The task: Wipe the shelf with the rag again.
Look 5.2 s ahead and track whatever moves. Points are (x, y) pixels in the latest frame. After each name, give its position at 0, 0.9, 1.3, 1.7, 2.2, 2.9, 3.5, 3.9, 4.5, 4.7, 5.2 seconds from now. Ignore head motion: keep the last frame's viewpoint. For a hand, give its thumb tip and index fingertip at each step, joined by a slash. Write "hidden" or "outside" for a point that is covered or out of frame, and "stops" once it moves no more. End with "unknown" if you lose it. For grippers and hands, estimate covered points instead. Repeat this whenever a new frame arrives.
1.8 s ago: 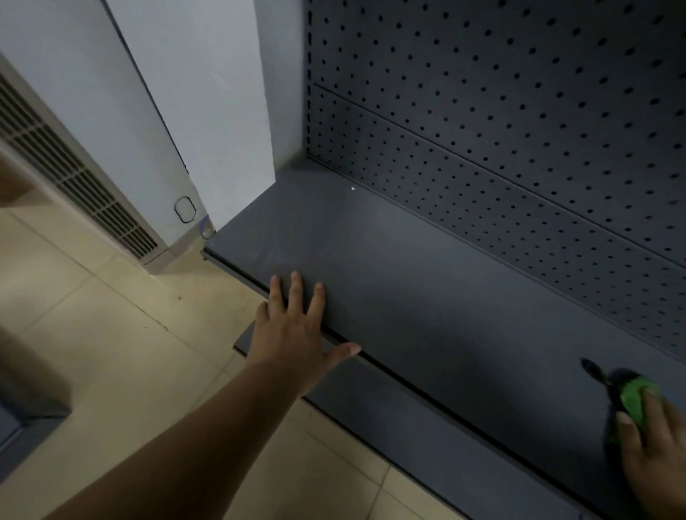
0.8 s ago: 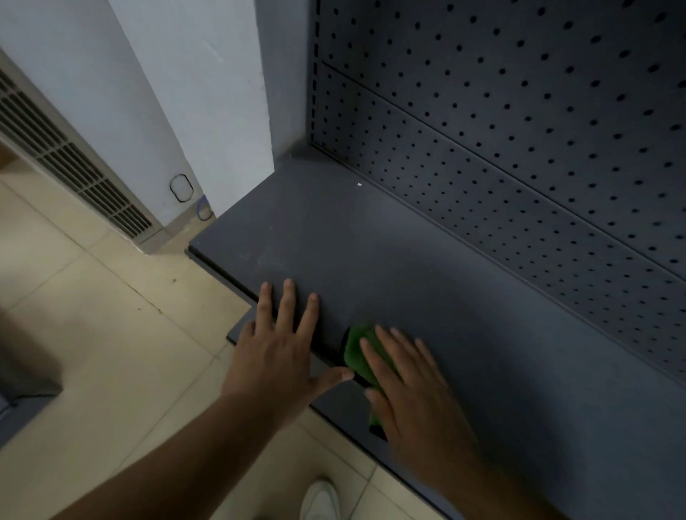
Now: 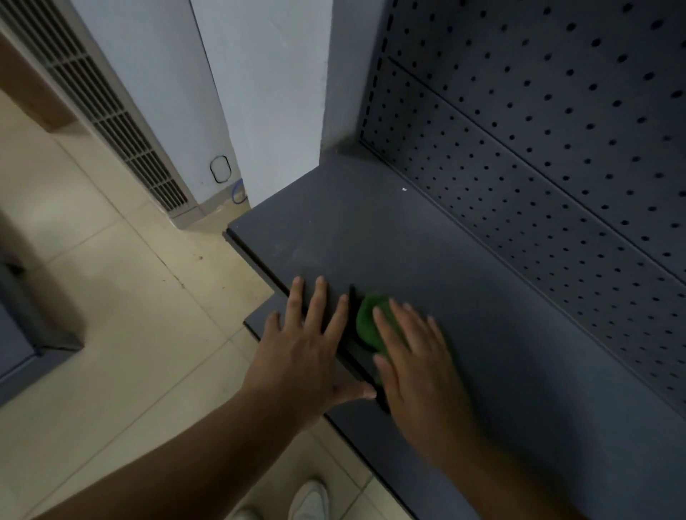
green and black rag: (375, 330) (404, 194) (289, 228) (346, 289) (269, 193) (334, 356) (355, 282) (374, 417) (234, 226) (210, 245) (289, 245)
left hand: (376, 391)/(349, 292) (261, 277)/(230, 214) (253, 274)/(230, 208) (219, 274)/(231, 205) (214, 277)/(225, 206) (232, 268)/(254, 211) (234, 262)/(257, 210) (216, 282)/(230, 223) (100, 409)/(111, 368) (72, 426)/(85, 386) (109, 409)/(117, 372)
right hand: (379, 350)/(378, 308) (399, 201)/(414, 177) (292, 239)/(292, 206) (353, 303)/(351, 268) (273, 199)/(277, 171) (346, 371)/(332, 341) (348, 300)/(364, 263) (396, 439)/(363, 383) (234, 249)/(240, 200) (231, 272)/(206, 225) (304, 265)/(291, 220)

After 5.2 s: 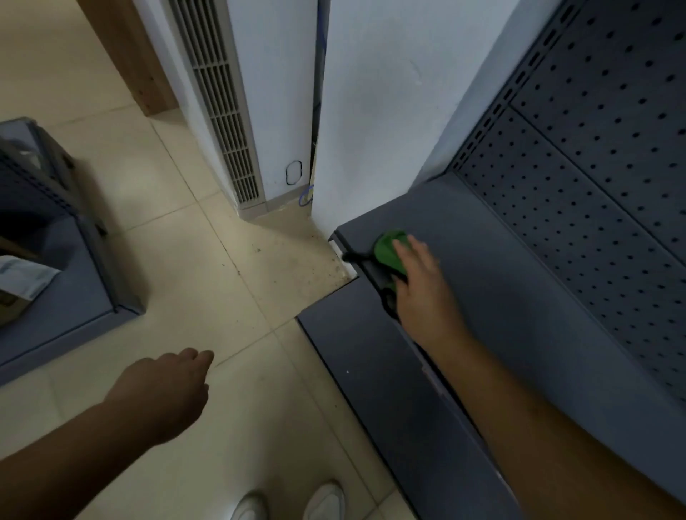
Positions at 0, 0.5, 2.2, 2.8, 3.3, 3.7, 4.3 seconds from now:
green and black rag: (391, 259) (398, 365) hidden hidden hidden hidden hidden
left hand: (215, 374)/(219, 343) (255, 364)/(260, 325) unknown
right hand: (401, 280)/(396, 238) (415, 380)/(390, 337) unknown

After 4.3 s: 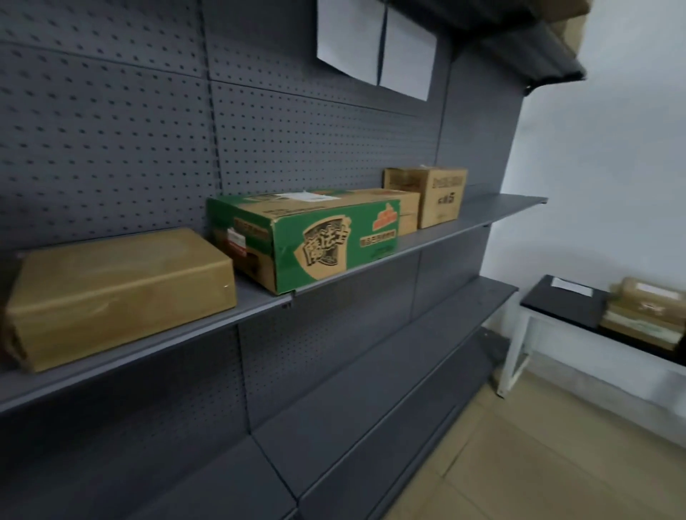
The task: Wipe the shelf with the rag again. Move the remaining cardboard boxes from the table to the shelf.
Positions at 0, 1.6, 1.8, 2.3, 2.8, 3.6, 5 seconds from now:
green and black rag: hidden hidden (622, 342) (649, 323) (631, 290) (512, 203) (483, 213)

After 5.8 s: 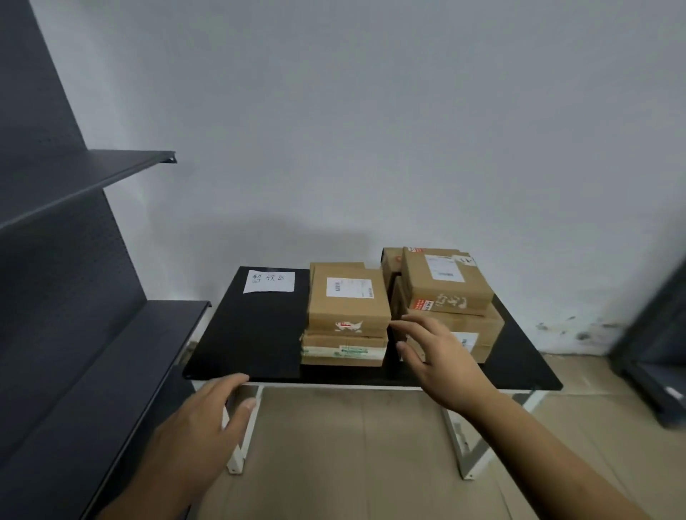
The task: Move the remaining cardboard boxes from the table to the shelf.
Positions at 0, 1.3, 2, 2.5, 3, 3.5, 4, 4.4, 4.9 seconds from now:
square cardboard box with white shipping label: (348, 299) (348, 299) (350, 298) (345, 285) (303, 266) (219, 292) (81, 436) outside outside
left hand: (248, 392)/(250, 368) (320, 277)/(309, 273) (327, 289)/(321, 291) (317, 281)/(314, 282) (275, 263)/(266, 269) (186, 308)/(172, 314) (20, 519)/outside outside outside
right hand: (399, 342)/(391, 318) (383, 284)/(388, 277) (372, 294)/(378, 297) (368, 284)/(375, 281) (328, 262)/(332, 259) (247, 279)/(248, 271) (129, 389)/(119, 379) outside outside

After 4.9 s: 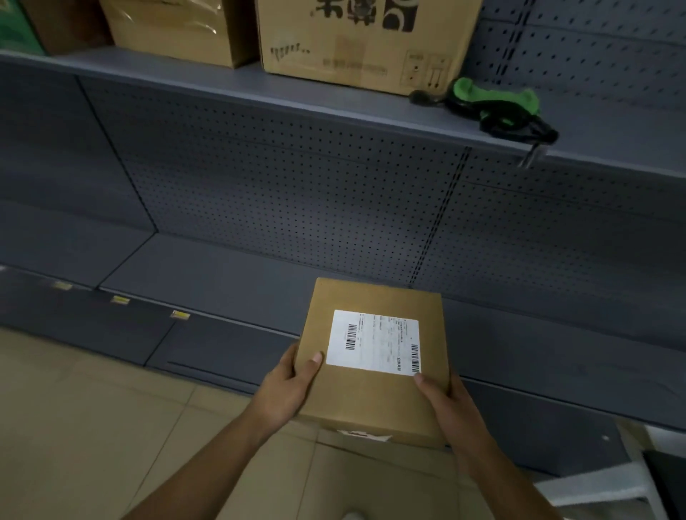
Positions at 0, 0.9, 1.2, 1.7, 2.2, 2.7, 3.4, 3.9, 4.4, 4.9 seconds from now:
square cardboard box with white shipping label: (374, 358) (352, 327) (354, 310) (358, 298) (365, 300) stops
left hand: (318, 350)/(313, 341) (322, 320)/(314, 320) (326, 304)/(320, 304) (335, 293)/(328, 292) (314, 295)/(306, 293) (298, 276)/(291, 281) (495, 356)/(481, 357) outside outside outside
right hand: (417, 373)/(427, 360) (376, 332)/(384, 333) (380, 316)/(386, 315) (382, 304)/(387, 304) (383, 305)/(390, 297) (374, 301)/(376, 295) (632, 478)/(624, 448) outside unknown

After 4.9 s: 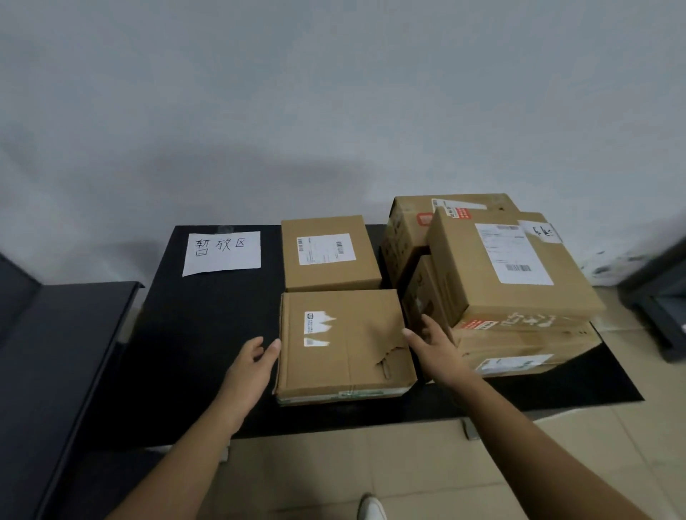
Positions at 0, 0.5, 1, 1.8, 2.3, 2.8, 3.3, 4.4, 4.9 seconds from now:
cardboard box with torn label and green-printed tape: (344, 344) (344, 345) (345, 348) (288, 324) (87, 428) hidden hidden hidden hidden
left hand: (275, 338)/(259, 334) (300, 338)/(285, 343) (302, 344)/(293, 347) (215, 343)/(217, 344) outside unknown
right hand: (403, 327)/(425, 311) (389, 335)/(410, 328) (382, 342)/(390, 336) (331, 319)/(338, 300) (137, 392)/(159, 337) unknown

